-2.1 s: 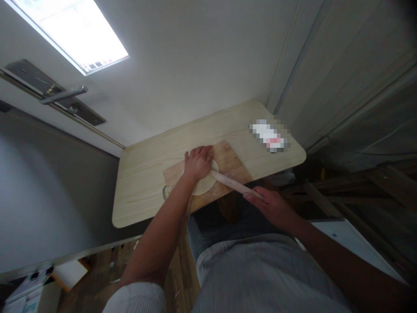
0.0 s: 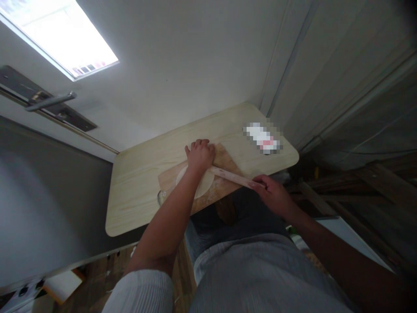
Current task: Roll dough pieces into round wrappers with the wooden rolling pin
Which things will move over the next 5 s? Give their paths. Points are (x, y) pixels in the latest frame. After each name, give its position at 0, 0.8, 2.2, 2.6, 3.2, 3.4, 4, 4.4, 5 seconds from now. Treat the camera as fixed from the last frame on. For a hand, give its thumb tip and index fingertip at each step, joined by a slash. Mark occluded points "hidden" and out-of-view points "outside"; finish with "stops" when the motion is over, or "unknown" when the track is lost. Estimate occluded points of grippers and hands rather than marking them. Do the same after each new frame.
wooden rolling pin: (233, 177) (225, 189) (221, 194) (219, 196) (225, 195) (226, 194) (229, 184) (228, 189) (223, 194)
left hand: (211, 146)/(210, 143) (206, 157)/(206, 150) (185, 191)/(176, 184) (186, 189)/(176, 184) (207, 166)/(205, 160) (208, 164)/(207, 158) (210, 152)/(206, 148) (207, 157)/(204, 153) (201, 160)/(199, 155)
right hand: (250, 183)/(251, 185) (239, 206)/(242, 211) (237, 209)/(240, 213) (236, 210)/(242, 216) (239, 207)/(240, 204) (239, 205)/(240, 200) (242, 188)/(244, 188) (240, 198)/(243, 199) (236, 206)/(240, 207)

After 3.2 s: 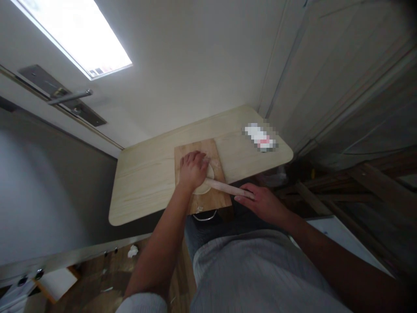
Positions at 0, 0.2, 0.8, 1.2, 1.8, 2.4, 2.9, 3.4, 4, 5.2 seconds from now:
wooden rolling pin: (224, 187) (225, 186) (227, 178) (227, 182) (222, 187) (224, 180) (223, 180) (225, 179) (227, 177) (225, 175)
left hand: (207, 160)/(206, 155) (209, 159)/(207, 154) (211, 148)/(207, 145) (208, 152)/(205, 149) (202, 155)/(200, 151) (208, 149)/(205, 147) (204, 151)/(204, 150) (211, 153)/(208, 148) (214, 147)/(211, 146) (206, 157)/(203, 153)
right hand: (237, 197)/(238, 196) (236, 195)/(238, 192) (240, 181)/(241, 182) (238, 190)/(240, 192) (234, 196)/(238, 199) (236, 186)/(238, 189) (236, 186)/(236, 187) (238, 186)/(238, 183) (239, 181)/(239, 181) (241, 182)/(242, 176)

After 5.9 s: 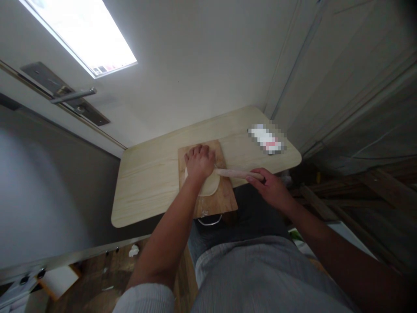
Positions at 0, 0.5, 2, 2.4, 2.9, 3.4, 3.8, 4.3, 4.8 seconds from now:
wooden rolling pin: (233, 173) (233, 172) (232, 168) (233, 171) (230, 179) (226, 191) (226, 194) (230, 188) (232, 180)
left hand: (213, 152)/(210, 150) (214, 148)/(210, 148) (216, 139)/(211, 139) (215, 144)/(211, 145) (211, 158)/(208, 151) (203, 180)/(199, 166) (202, 181)/(198, 166) (210, 168)/(207, 156) (215, 159)/(212, 150)
right hand: (248, 179)/(249, 176) (248, 175)/(249, 176) (248, 166)/(250, 176) (248, 173)/(249, 176) (245, 179)/(247, 180) (240, 198)/(240, 195) (239, 204)/(239, 198) (242, 195)/(242, 192) (245, 183)/(245, 184)

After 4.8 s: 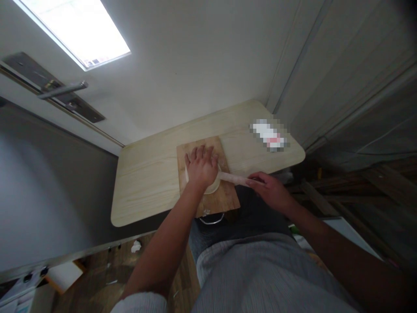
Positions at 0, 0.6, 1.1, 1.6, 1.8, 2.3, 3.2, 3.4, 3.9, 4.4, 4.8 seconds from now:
wooden rolling pin: (233, 178) (236, 173) (238, 168) (237, 168) (236, 170) (236, 176) (231, 198) (234, 194) (241, 184) (232, 198) (236, 191)
left hand: (216, 157)/(213, 147) (219, 150)/(216, 144) (222, 142)/(218, 139) (222, 140)/(218, 138) (222, 142)/(218, 140) (219, 154)/(216, 147) (209, 183)/(205, 166) (217, 174)/(215, 158) (235, 156)/(231, 145) (218, 184)/(212, 167) (225, 172)/(220, 158)
right hand: (247, 181)/(247, 182) (249, 178)/(252, 173) (251, 172)/(252, 171) (251, 171)/(252, 171) (251, 173)/(251, 173) (250, 179)/(250, 179) (243, 209)/(243, 205) (246, 208)/(246, 202) (252, 200)/(252, 195) (244, 212)/(244, 204) (247, 205)/(247, 198)

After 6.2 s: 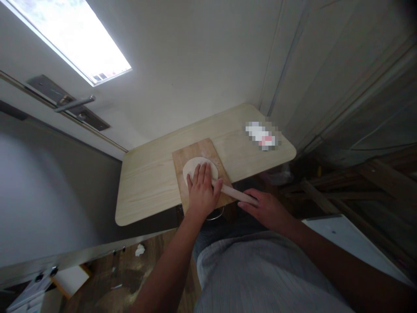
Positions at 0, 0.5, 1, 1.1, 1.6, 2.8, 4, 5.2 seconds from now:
wooden rolling pin: (230, 191) (236, 182) (236, 183) (234, 186) (235, 184) (239, 174) (239, 167) (233, 165)
left hand: (219, 182)/(210, 165) (231, 162)/(223, 150) (228, 169)/(219, 158) (225, 179)/(214, 165) (223, 173)/(215, 160) (228, 162)/(219, 151) (226, 154)/(214, 146) (211, 149)/(207, 148)
right hand: (240, 203)/(241, 201) (246, 193)/(246, 191) (247, 192)/(248, 187) (245, 196)/(246, 189) (247, 193)/(250, 189) (257, 183)/(258, 176) (260, 177)/(263, 165) (251, 162)/(254, 157)

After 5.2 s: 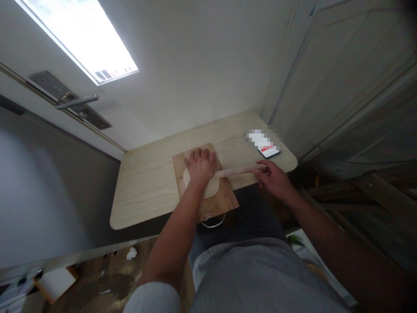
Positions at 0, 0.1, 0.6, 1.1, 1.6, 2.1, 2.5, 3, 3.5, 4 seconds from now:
wooden rolling pin: (235, 171) (234, 170) (237, 180) (236, 174) (234, 181) (231, 190) (226, 193) (232, 193) (236, 187) (234, 186)
left hand: (214, 154)/(209, 153) (213, 153)/(209, 152) (219, 171)/(213, 161) (218, 158)/(212, 153) (222, 149)/(214, 149) (222, 156)/(225, 153) (207, 161)/(209, 160) (217, 164)/(216, 160) (219, 153)/(217, 151) (218, 153)/(216, 153)
right hand: (253, 170)/(256, 164) (253, 169)/(255, 164) (253, 180)/(256, 174) (256, 176)/(258, 173) (254, 187)/(254, 188) (248, 198)/(251, 198) (241, 203)/(244, 203) (246, 203)/(248, 204) (248, 193)/(249, 193) (248, 194)/(250, 196)

